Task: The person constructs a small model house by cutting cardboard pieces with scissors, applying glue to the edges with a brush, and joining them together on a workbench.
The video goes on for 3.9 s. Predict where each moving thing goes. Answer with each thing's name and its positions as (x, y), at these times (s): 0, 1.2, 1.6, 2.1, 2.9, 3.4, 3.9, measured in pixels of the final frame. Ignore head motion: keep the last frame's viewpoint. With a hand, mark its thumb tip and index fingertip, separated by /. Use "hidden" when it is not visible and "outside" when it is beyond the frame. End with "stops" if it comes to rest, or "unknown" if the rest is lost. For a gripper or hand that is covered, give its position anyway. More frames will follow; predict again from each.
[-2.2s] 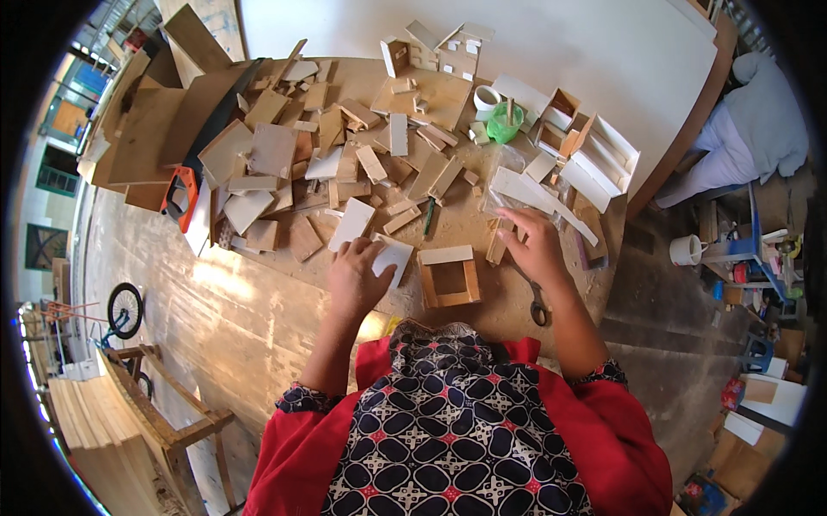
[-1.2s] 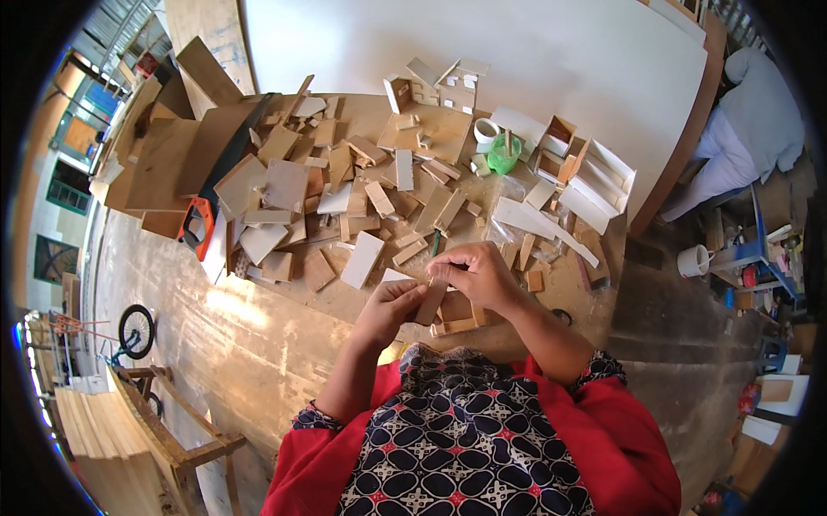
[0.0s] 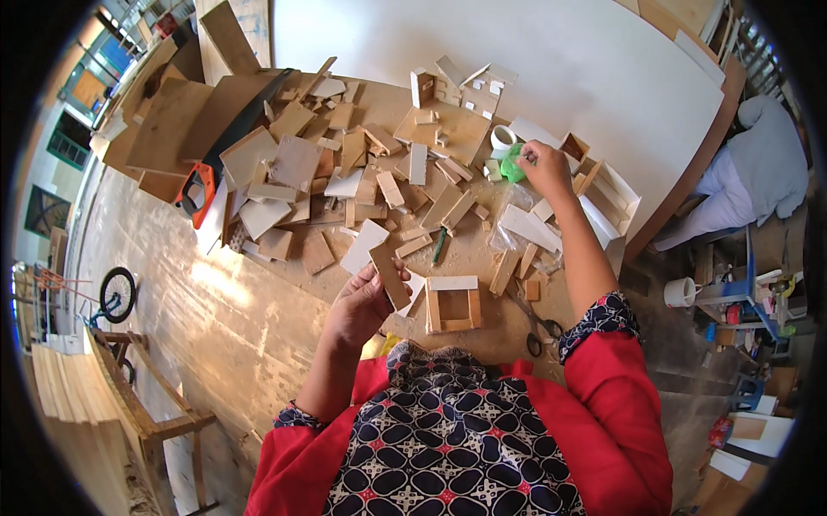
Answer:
flat wooden strip with one white face: (390, 276) (413, 262) (423, 267) (452, 313) (450, 298) (451, 305) (442, 303)
wooden glue applicator stick: (523, 157) (472, 289) (476, 291) (478, 272) (492, 257) (481, 260) (498, 246)
left hand: (375, 278)/(397, 262) (404, 268)/(415, 246) (410, 269)/(426, 250) (438, 323)/(464, 299) (442, 306)/(458, 283) (434, 300)/(465, 291) (425, 300)/(453, 288)
right hand: (519, 159)/(524, 153) (496, 301)/(508, 293) (502, 307)/(508, 297) (515, 257)/(518, 244) (529, 252)/(533, 242) (510, 269)/(524, 261) (520, 260)/(535, 255)

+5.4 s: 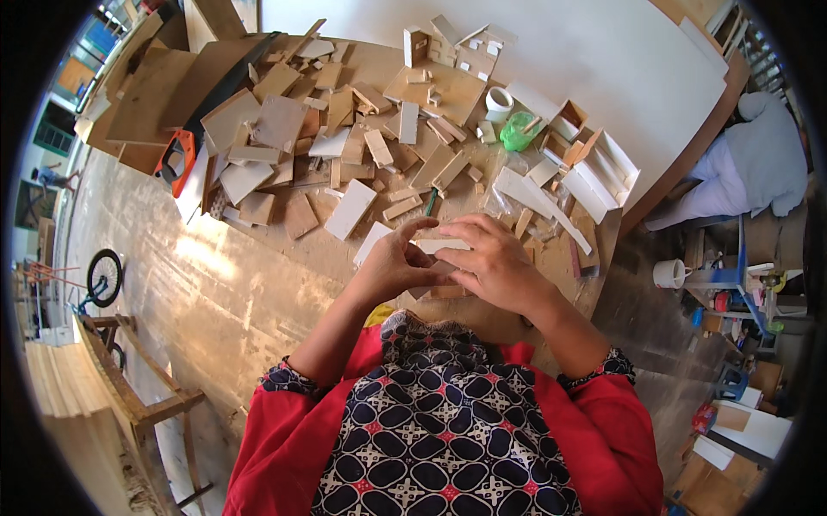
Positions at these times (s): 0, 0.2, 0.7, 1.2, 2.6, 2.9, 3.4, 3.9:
flat wooden strip with one white face: (442, 268) (438, 278) (443, 288) stops
left hand: (444, 277)/(435, 228) (427, 258)/(420, 225) (418, 305)/(419, 276) (424, 302)/(430, 274) (417, 299)/(424, 267) (401, 276)/(398, 262) (408, 290)/(408, 281) (416, 305)/(417, 275)
right hand: (455, 275)/(443, 253) (463, 283)/(456, 264) (463, 297)/(462, 279) (463, 299)/(463, 276) (469, 296)/(466, 271) (481, 272)/(485, 252) (481, 266)/(480, 258) (446, 302)/(444, 279)

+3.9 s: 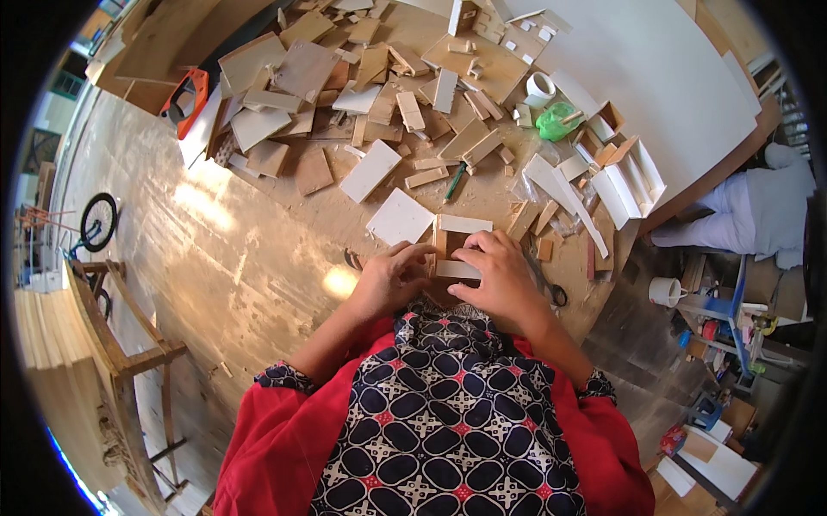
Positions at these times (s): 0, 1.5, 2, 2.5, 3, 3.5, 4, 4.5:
left hand: (426, 282)/(432, 251) (428, 272)/(449, 259) (428, 271)/(448, 258) (425, 279)/(452, 249) (434, 282)/(446, 251) (430, 281)/(440, 258) (430, 280)/(439, 259) (428, 264)/(418, 247)
right hand: (459, 283)/(460, 259) (465, 281)/(464, 263) (464, 282)/(464, 264) (491, 282)/(494, 242) (486, 282)/(488, 262) (487, 280)/(487, 264) (487, 280)/(487, 262) (487, 265)/(493, 249)

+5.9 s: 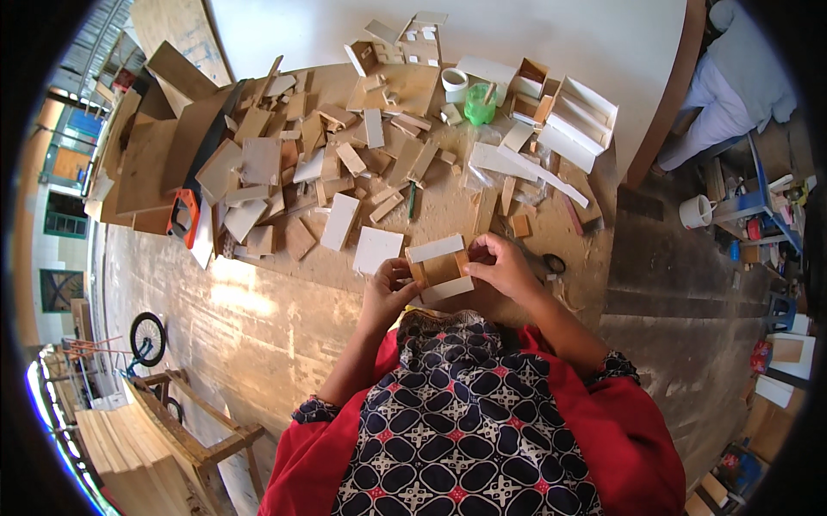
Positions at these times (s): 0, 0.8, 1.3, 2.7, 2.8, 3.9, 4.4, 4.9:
flat wooden strip with one white face: (447, 289) (458, 299) (472, 296) hidden hidden hidden hidden hidden
small square wooden model frame: (441, 270) (452, 278) (460, 276) (476, 267) (476, 267) (466, 273) (497, 268) (473, 264)
left hand: (422, 282)/(412, 261) (429, 283)/(433, 273) (420, 272)/(441, 275) (469, 298)/(469, 275) (469, 299)/(470, 275) (448, 294)/(460, 275) (478, 323)/(455, 251) (490, 306)/(482, 260)
right hand: (464, 268)/(469, 253) (473, 267)/(470, 247) (481, 260)/(474, 246) (502, 278)/(499, 232) (503, 279)/(501, 233) (506, 282)/(492, 256) (515, 290)/(511, 252) (493, 297)/(506, 250)

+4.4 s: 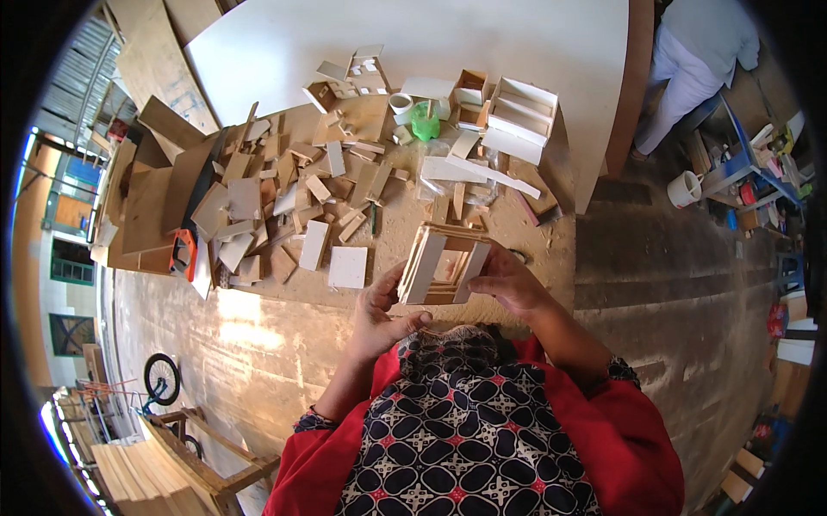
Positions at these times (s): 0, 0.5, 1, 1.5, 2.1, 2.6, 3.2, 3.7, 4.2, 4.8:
flat wooden strip with one white face: hidden hidden hidden hidden (435, 274) (431, 280) (411, 287) (411, 283) stops
small square wooden model frame: (445, 266) (424, 266) (422, 286) (419, 285) (419, 260) (416, 269) (408, 268) (408, 264) stops
left hand: (428, 317)/(407, 257) (443, 302)/(439, 263) (437, 307)/(425, 273) (433, 315)/(426, 283) (419, 290)/(434, 285) (414, 289)/(426, 290) (390, 305)/(396, 291) (404, 306)/(390, 291) (403, 298)/(391, 284) (405, 298)/(392, 284)
right hand: (466, 284)/(460, 250) (445, 294)/(451, 249) (465, 297)/(462, 237) (478, 265)/(467, 256) (465, 265)/(457, 259) (460, 280)/(456, 244) (429, 296)/(413, 274) (422, 294)/(411, 275) stops

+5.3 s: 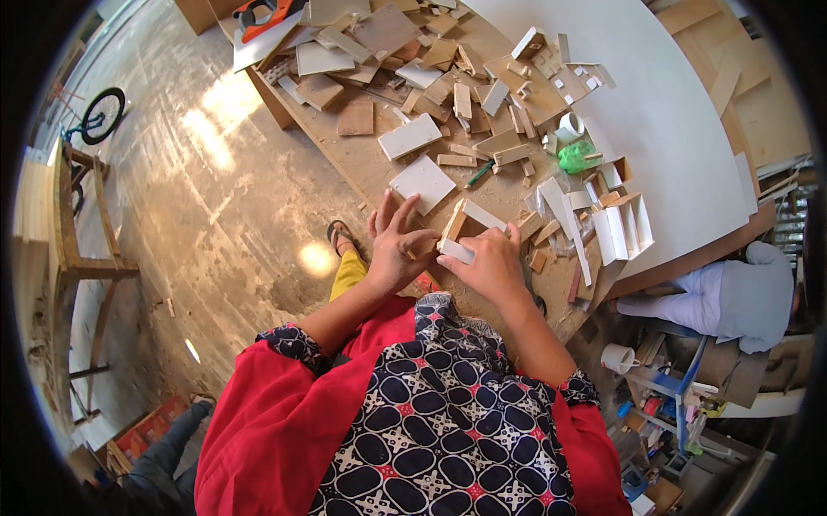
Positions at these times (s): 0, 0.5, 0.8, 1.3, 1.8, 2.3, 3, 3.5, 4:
left hand: (433, 255)/(437, 237) (430, 255)/(436, 237) (427, 256)/(434, 237) (428, 261)/(440, 229) (447, 260)/(456, 240) (446, 257)/(451, 240) (383, 217)/(382, 178) (397, 165)/(405, 129) (392, 144)/(417, 126)
right hand: (442, 262)/(462, 252) (443, 261)/(462, 253) (446, 263)/(459, 250) (502, 269)/(513, 238) (478, 279)/(490, 256) (476, 273)/(485, 259) (516, 294)/(528, 281) (510, 296)/(533, 283) (529, 304)/(552, 301)

